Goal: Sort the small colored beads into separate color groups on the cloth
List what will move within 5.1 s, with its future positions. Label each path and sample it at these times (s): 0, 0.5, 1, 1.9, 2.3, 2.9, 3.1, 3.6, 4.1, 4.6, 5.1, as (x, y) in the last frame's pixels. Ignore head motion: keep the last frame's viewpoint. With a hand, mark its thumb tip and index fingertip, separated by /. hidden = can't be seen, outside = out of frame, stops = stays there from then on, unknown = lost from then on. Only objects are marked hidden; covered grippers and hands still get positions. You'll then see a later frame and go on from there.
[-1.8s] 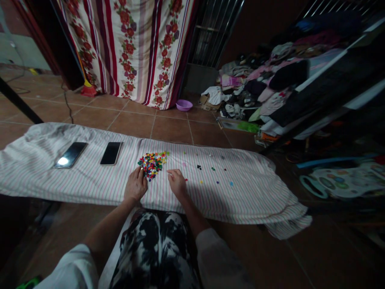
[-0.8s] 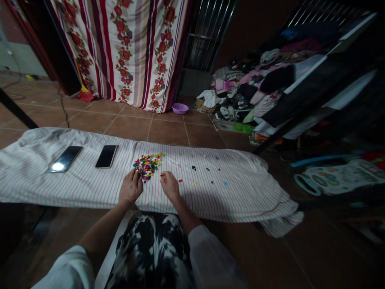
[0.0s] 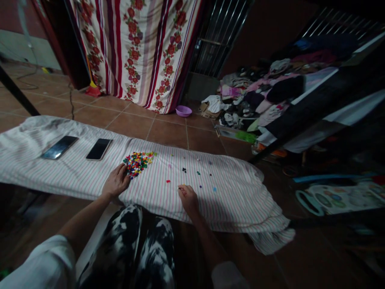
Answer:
black bead: (179, 189) (190, 199) (187, 187) (186, 171) stops
right hand: (181, 190)/(178, 188) (191, 199)/(189, 196) (186, 189)/(186, 186) (186, 172)/(186, 171) (187, 173)/(187, 172) (156, 171)/(152, 169) (148, 169)/(144, 168) (144, 170)/(143, 169) (151, 168)/(149, 166) (151, 164)/(152, 162) (151, 167)/(151, 167)

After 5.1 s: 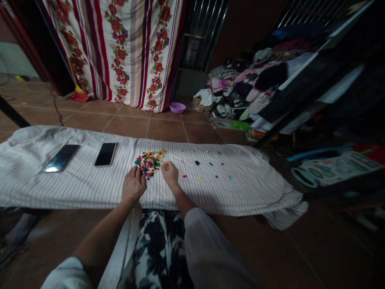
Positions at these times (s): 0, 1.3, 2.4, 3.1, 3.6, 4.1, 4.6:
yellow bead: (162, 166) (201, 177) stops
dark green bead: hidden hidden hidden (160, 164) (162, 165) (190, 159) (215, 162)
right hand: (164, 166)/(163, 166) (202, 181)/(201, 176) (171, 172)/(168, 169) (161, 167)/(160, 164) (164, 167)/(162, 164) (192, 162)/(187, 158) (217, 164)/(212, 162)

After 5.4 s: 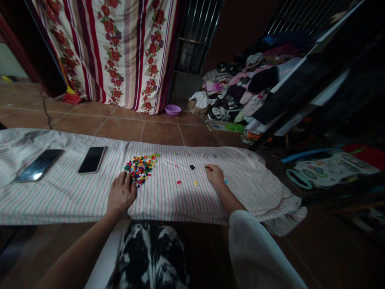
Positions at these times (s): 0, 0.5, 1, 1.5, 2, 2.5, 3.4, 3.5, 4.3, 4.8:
white bead: hidden hidden hidden hidden (156, 154) (154, 154) (161, 156) (163, 156) (190, 153) (189, 154)
right hand: (209, 170)/(204, 167) (191, 166)/(186, 165) (187, 158)/(183, 156) (164, 159)/(159, 157) (158, 156)/(155, 154) (155, 156)/(153, 155) (162, 158)/(160, 156) (163, 157)/(161, 156) (190, 155)/(189, 154) (189, 155)/(189, 154)

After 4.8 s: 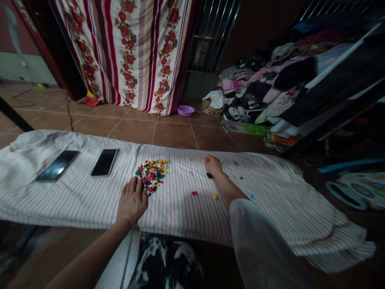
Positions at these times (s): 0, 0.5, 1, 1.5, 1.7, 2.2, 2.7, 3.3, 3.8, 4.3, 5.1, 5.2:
lime green bead: hidden hidden hidden hidden hidden (163, 168) (170, 164) (171, 168) (170, 173) (190, 161) stops
right hand: (205, 161)/(204, 160) (180, 160)/(175, 158) (162, 162)/(158, 161) (167, 168)/(160, 167) (174, 170)/(170, 166) (166, 171)/(160, 168) (172, 167)/(169, 164) (171, 171)/(168, 168) (171, 175)/(168, 172) (191, 164)/(187, 161) (195, 161)/(192, 159) (195, 161)/(191, 159)

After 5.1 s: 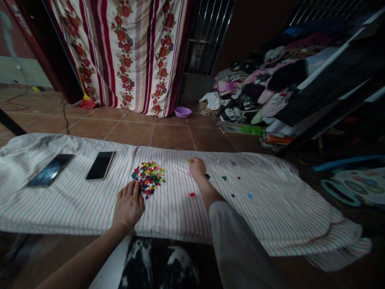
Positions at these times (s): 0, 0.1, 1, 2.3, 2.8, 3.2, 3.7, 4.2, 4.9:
lime green bead: hidden hidden hidden (164, 168) (165, 170) (176, 166) (188, 160) stops
right hand: (192, 162)/(189, 160) (192, 162)/(189, 160) (192, 162)/(188, 159) (167, 170)/(163, 169) (169, 173)/(164, 172) (180, 168)/(174, 167) (189, 162)/(187, 158) (188, 161)/(187, 157) (188, 176)/(185, 176)

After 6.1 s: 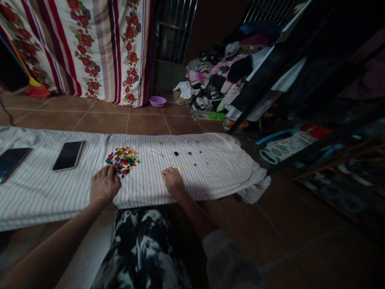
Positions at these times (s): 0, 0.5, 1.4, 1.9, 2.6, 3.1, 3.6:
right hand: (164, 175)/(161, 176) (167, 173)/(163, 169) (185, 168)/(182, 168) (197, 167)/(193, 166) (195, 164)/(193, 162) (141, 167)/(137, 169) (124, 178)/(121, 178)

